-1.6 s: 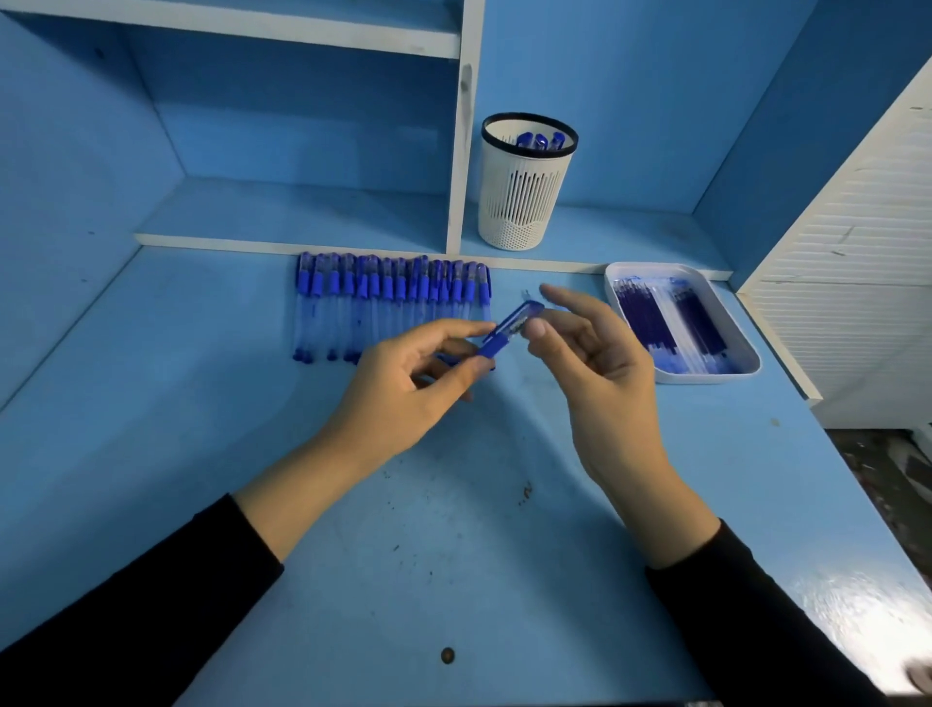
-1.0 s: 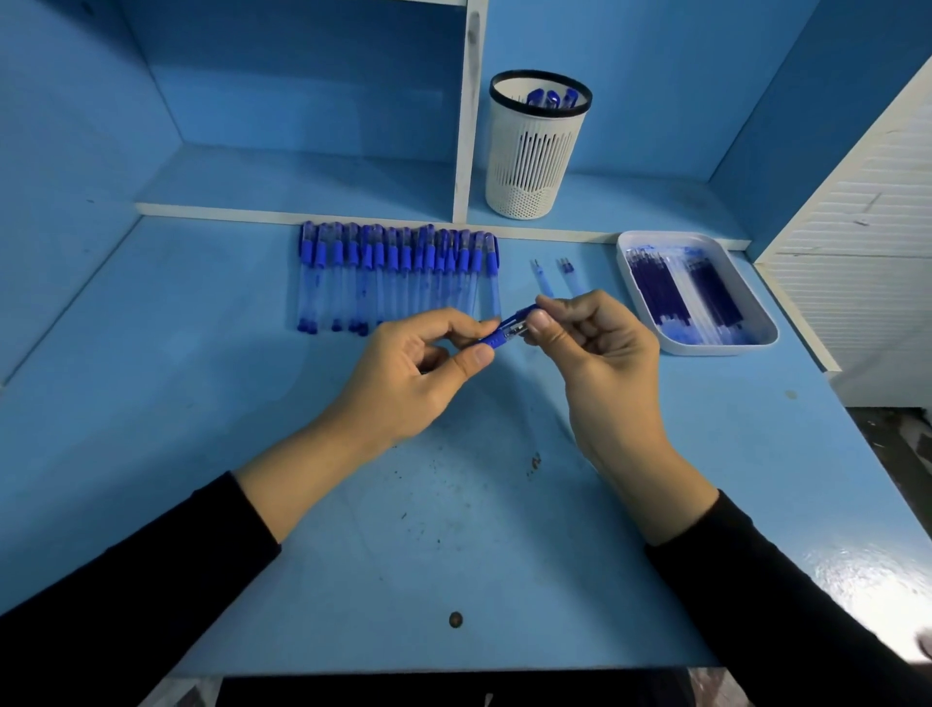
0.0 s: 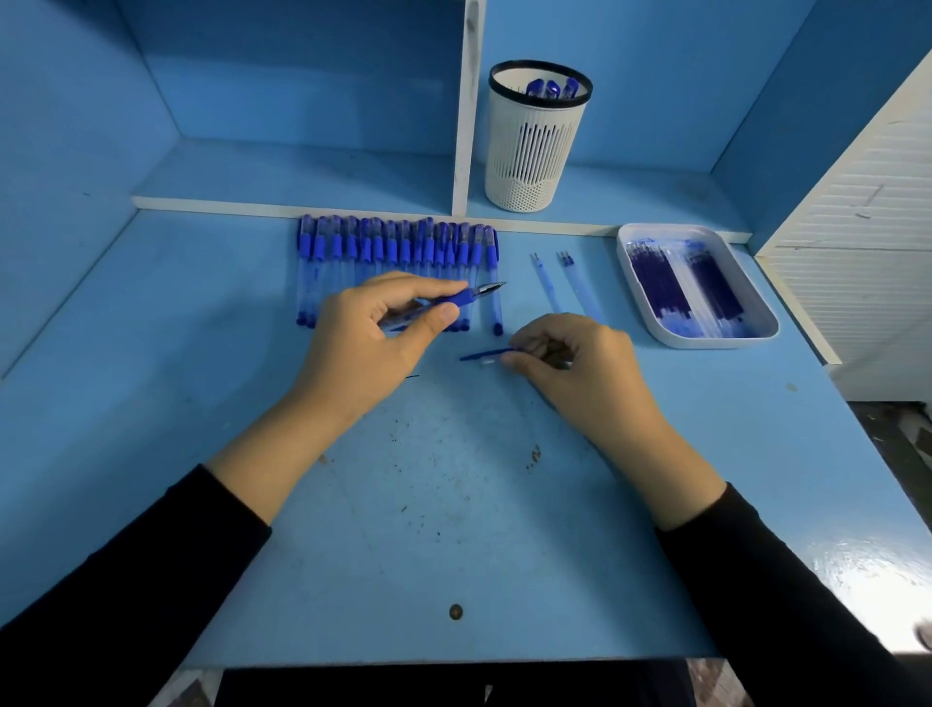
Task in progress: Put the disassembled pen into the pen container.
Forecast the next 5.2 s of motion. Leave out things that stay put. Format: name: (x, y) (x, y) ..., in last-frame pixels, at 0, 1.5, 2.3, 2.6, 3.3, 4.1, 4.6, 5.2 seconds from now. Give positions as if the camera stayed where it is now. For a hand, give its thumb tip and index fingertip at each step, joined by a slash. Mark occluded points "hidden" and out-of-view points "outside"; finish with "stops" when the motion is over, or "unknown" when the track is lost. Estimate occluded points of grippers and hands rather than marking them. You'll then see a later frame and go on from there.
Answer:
clear pen with blue grip: (430, 306) (442, 336) (440, 332) (426, 322) (436, 334) (450, 333) (452, 305) (495, 278)
silver pen tip cone: (491, 287) (504, 329) (513, 326) (534, 325) (524, 351) stops
empty ink-stained pen refill: hidden hidden hidden (493, 310) (504, 325) (557, 280) (607, 290) (599, 292)
left hand: (451, 307)/(460, 279) (470, 336)/(478, 315) (462, 332)/(473, 308) (451, 321)/(462, 300) (463, 332)/(473, 309) (477, 324)/(482, 301) (472, 298)/(482, 266) (512, 268)/(523, 244)
right hand: (505, 359)/(513, 349) (505, 336)/(505, 332) (513, 333)/(512, 324) (542, 330)/(542, 317) (524, 343)/(534, 318) (580, 281)/(587, 261) (614, 260)/(603, 234) (604, 263)/(573, 258)

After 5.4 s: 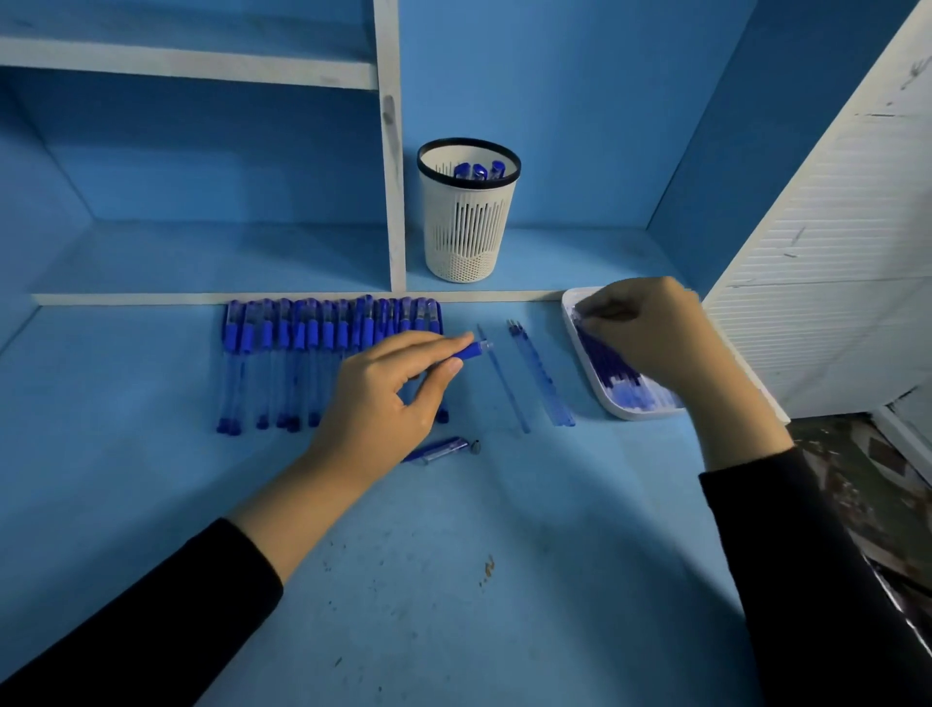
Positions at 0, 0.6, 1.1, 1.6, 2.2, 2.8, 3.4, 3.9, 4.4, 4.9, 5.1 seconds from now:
clear pen with blue grip: (435, 367) (440, 374) (440, 371) (434, 366) (422, 357) (402, 384) (357, 407) (361, 407) (378, 421) stops
silver pen tip cone: (475, 446) (475, 446) (475, 446) (475, 446) (475, 446) (475, 446) (475, 446) (472, 405) (447, 410) (449, 413) (450, 418)
full blue ink refill: hidden (635, 359) (642, 338) (551, 309) (554, 294) (489, 349) (431, 381) (433, 387) hidden hidden hidden
left hand: (452, 357)/(461, 329) (458, 366)/(467, 336) (458, 365)/(467, 336) (450, 354)/(457, 329) (436, 347)/(442, 321) (417, 373)/(427, 346) (380, 402)/(385, 374) (383, 403)/(395, 382) (400, 420)/(413, 398) (405, 420)/(415, 400) (407, 424)/(414, 401)
right hand: (599, 316)/(579, 309) (643, 353)/(622, 343) (654, 332)/(624, 317) (550, 307)/(568, 298) (546, 307)/(561, 295) (516, 350)/(505, 335) (478, 412)/(468, 401) (482, 410)/(480, 406) (466, 419)/(458, 407) (455, 424)/(459, 399) (460, 416)/(462, 418)

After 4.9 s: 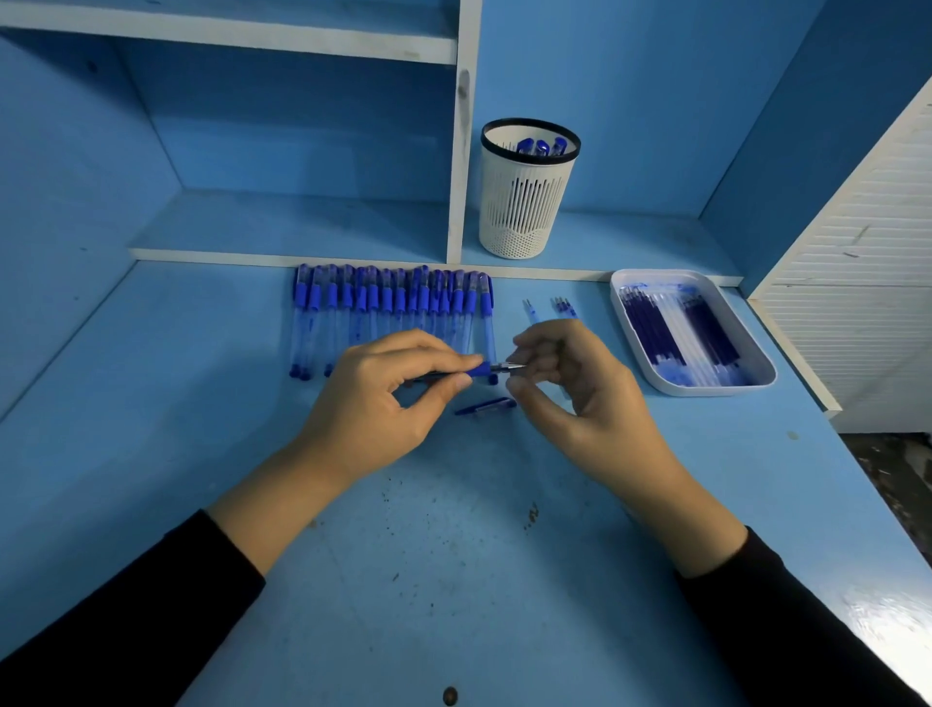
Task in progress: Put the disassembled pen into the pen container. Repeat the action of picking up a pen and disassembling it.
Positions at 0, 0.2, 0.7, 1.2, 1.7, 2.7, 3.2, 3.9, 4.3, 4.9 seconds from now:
clear pen with blue grip: (440, 375) (439, 378) (440, 382) (440, 381) (413, 358) (439, 387) (461, 363) (601, 99) (569, 143) (567, 148)
clear pen cap with blue clip: (488, 405) (488, 405) (488, 405) (488, 405) (488, 405) (501, 384) (526, 348) (649, 61) (574, 135) (572, 137)
silver pen tip cone: (504, 369) (505, 373) (500, 379) (504, 379) (473, 349) (498, 381) hidden hidden hidden hidden
left hand: (462, 373)/(472, 356) (463, 378)/(471, 356) (466, 382)/(471, 369) (466, 381)/(468, 367) (436, 355)/(440, 343) (469, 384)/(475, 371) (478, 361)/(480, 342) (442, 314)/(428, 271) (443, 314)/(432, 274) (463, 345)/(460, 302)
right hand: (509, 379)/(514, 356) (514, 371)/(515, 374) (508, 386)/(502, 377) (512, 385)/(509, 378) (528, 389)/(524, 366) (519, 378)/(510, 374) (531, 354)/(535, 331) (656, 70)/(661, 52) (591, 136)/(587, 115) (484, 344)/(487, 326)

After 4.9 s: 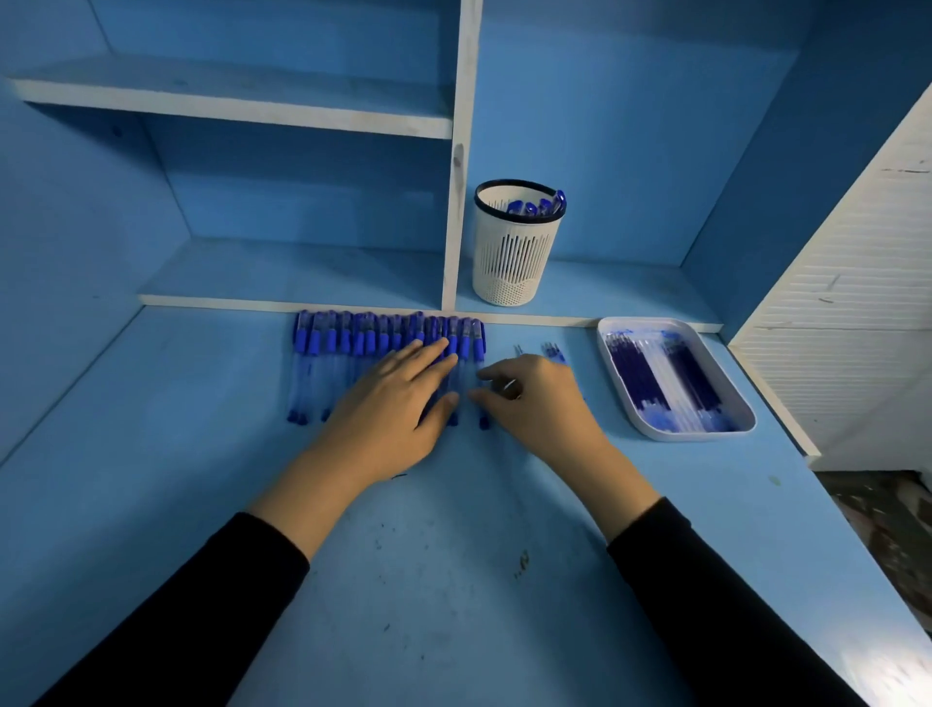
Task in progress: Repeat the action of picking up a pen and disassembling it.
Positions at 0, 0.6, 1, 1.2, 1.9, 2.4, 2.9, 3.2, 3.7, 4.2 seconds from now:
clear pen with blue grip: (482, 373) (511, 368) (473, 376) (440, 373) (458, 441) (459, 438) (459, 438) (458, 437) (457, 438) (434, 411)
clear pen cap with blue clip: (479, 331) (492, 323) (463, 301) (456, 299) (498, 415) (494, 412) (493, 414) (493, 413) (492, 411) (521, 392)
left hand: (456, 392)/(454, 348) (454, 368)/(455, 330) (470, 351)/(458, 306) (445, 354)/(444, 310) (472, 448)/(481, 419) (468, 438)/(476, 421) (464, 442)/(477, 425) (464, 439)/(477, 424) (464, 438)/(484, 414) (447, 414)/(466, 374)
right hand: (476, 390)/(480, 372) (525, 388)/(520, 371) (485, 424)/(483, 393) (496, 411)/(490, 393) (502, 414)/(503, 400) (504, 413)/(511, 412) (505, 414)/(512, 414) (502, 411)/(510, 409) (507, 405)/(512, 403) (535, 378)/(537, 373)

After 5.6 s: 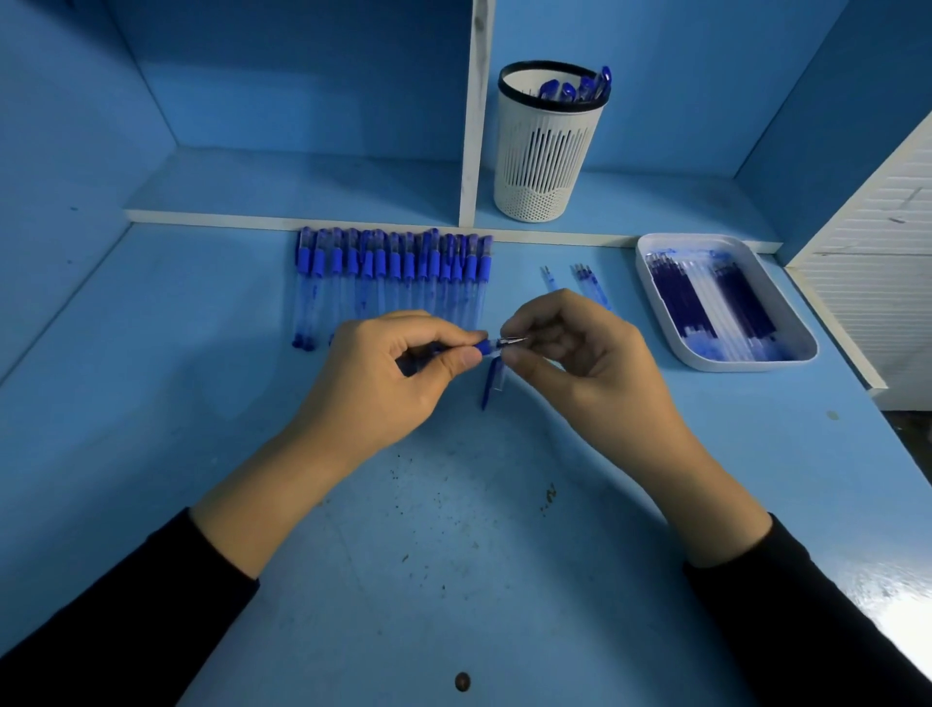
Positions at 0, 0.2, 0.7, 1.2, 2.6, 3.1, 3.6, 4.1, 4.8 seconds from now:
clear pen with blue grip: (440, 351) (442, 355) (442, 352) (426, 339) (447, 345) (486, 323) (501, 268) (507, 284) (523, 297)
silver pen tip cone: (508, 343) (503, 349) (502, 346) (533, 359) (521, 376) stops
empty translucent pen refill: hidden hidden hidden (492, 331) (586, 302) (683, 235) (605, 276) (596, 314) (596, 314)
left hand: (472, 352)/(480, 339) (475, 353)/(479, 342) (473, 355)/(475, 341) (456, 342)/(460, 327) (478, 339)/(482, 331) (511, 319)/(522, 294) (522, 256)/(529, 238) (530, 275)/(538, 252) (545, 295)/(555, 266)
right hand: (502, 350)/(509, 338) (505, 347)/(511, 347) (507, 352)/(514, 347) (533, 370)/(536, 361) (623, 281)/(627, 263) (681, 233)/(684, 210) (593, 279)/(578, 261) (663, 253)/(653, 244) (713, 305)/(699, 296)

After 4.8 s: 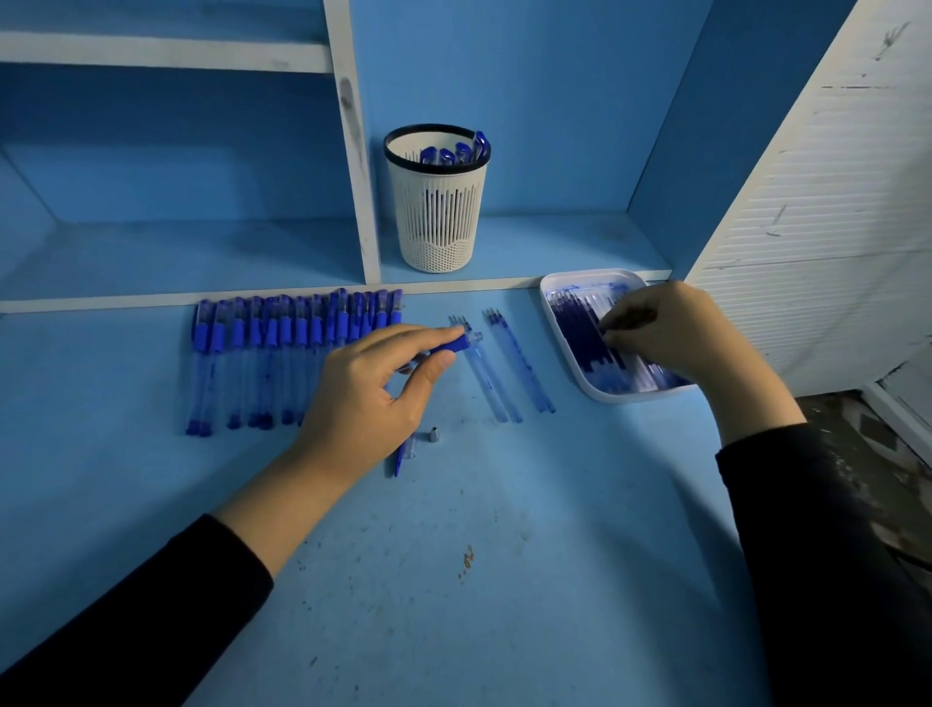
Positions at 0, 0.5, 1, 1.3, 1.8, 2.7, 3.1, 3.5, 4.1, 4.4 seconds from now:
clear pen with blue grip: (424, 356) (423, 356) (414, 351) (413, 351) (404, 359) (317, 421) (325, 425) (336, 435) stops
silver pen tip cone: (433, 434) (433, 434) (433, 434) (433, 434) (433, 434) (434, 429) (426, 390) (412, 417) stops
full blue ink refill: (604, 334) (605, 318) (528, 294) (530, 292) (467, 324) (386, 395) (398, 401) hidden hidden hidden
left hand: (446, 352)/(451, 322) (445, 350)/(450, 321) (434, 339)/(440, 317) (433, 341)/(438, 317) (422, 346)/(425, 318) (344, 416)/(348, 382) (354, 420)/(361, 388) (368, 432)/(374, 405) (369, 432)/(376, 404) (365, 428)/(372, 398)
right hand: (614, 337)/(600, 329) (607, 305)/(592, 292) (540, 289)/(551, 278) (537, 287)/(552, 278) (479, 328)/(480, 315) (442, 439)/(432, 425) (435, 399)/(432, 388) (408, 434)/(408, 420) (415, 431)/(413, 402) (413, 435)/(413, 411)

